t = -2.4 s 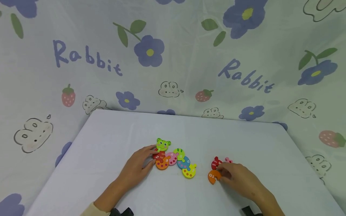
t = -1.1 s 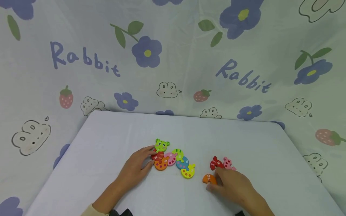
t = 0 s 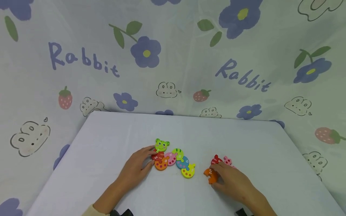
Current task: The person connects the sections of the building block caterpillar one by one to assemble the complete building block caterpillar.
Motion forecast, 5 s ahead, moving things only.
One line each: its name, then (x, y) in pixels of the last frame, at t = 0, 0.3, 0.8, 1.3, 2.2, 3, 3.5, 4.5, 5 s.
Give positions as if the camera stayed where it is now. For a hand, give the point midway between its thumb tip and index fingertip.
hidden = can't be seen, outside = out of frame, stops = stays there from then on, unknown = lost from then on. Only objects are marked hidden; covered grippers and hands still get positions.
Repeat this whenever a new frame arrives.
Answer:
right hand: (209, 181) (208, 181) (206, 181) (206, 181) (205, 180) (216, 179) (220, 167) (218, 169) (216, 170)

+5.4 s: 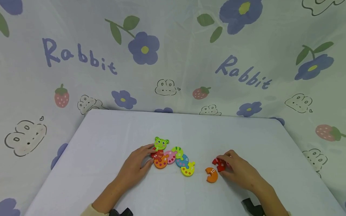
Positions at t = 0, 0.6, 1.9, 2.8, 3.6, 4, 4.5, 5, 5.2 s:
orange caterpillar tail block: (212, 175) (212, 175) (212, 175) (212, 175) (215, 171) (216, 169) (218, 168) stops
red striped caterpillar block: (219, 164) (218, 162) (195, 163) stops
right hand: (216, 169) (215, 167) (193, 168) (206, 182) (211, 175) (212, 174) (213, 173) (215, 171) (215, 170)

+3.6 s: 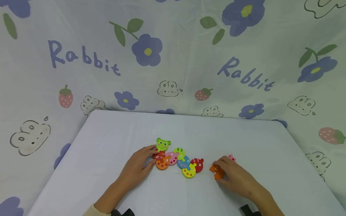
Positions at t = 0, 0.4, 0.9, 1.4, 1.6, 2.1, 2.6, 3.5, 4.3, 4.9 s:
right hand: (212, 176) (213, 175) (215, 174) (216, 173) (216, 172) (217, 172) (217, 172) (216, 172) (221, 170) (228, 166)

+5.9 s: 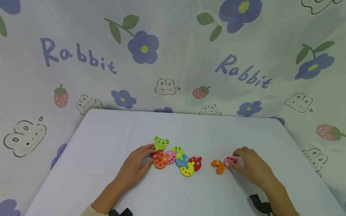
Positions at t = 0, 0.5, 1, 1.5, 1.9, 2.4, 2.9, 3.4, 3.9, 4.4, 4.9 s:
pink dotted caterpillar block: (230, 162) (232, 159) (231, 160) (229, 158) (222, 155) (212, 152) (203, 156) (203, 157) stops
right hand: (230, 166) (229, 163) (228, 164) (227, 163) (220, 160) (208, 157) (199, 160) (199, 162) (200, 163) (206, 164) (212, 172)

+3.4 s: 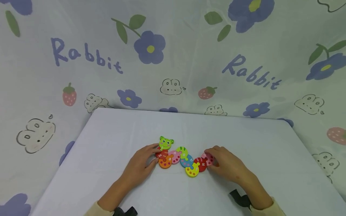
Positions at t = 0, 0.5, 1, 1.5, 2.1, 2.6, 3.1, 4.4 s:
orange caterpillar tail block: (223, 168) (223, 168) (223, 168) (223, 168) (225, 169) (218, 168) (214, 168) (222, 166)
red striped caterpillar block: (200, 164) (200, 164) (200, 164) (200, 164) (200, 164) (200, 164) (200, 164) (208, 163)
pink dotted caterpillar block: (208, 158) (208, 159) (207, 160) (207, 160) (207, 160) (207, 160) (207, 160) (215, 158)
multicolored block caterpillar with green head: (175, 157) (175, 157) (175, 157) (175, 157) (175, 157) (175, 157) (175, 157) (183, 158)
right hand: (205, 163) (205, 164) (211, 165) (218, 174) (219, 175) (214, 175) (209, 174) (217, 169)

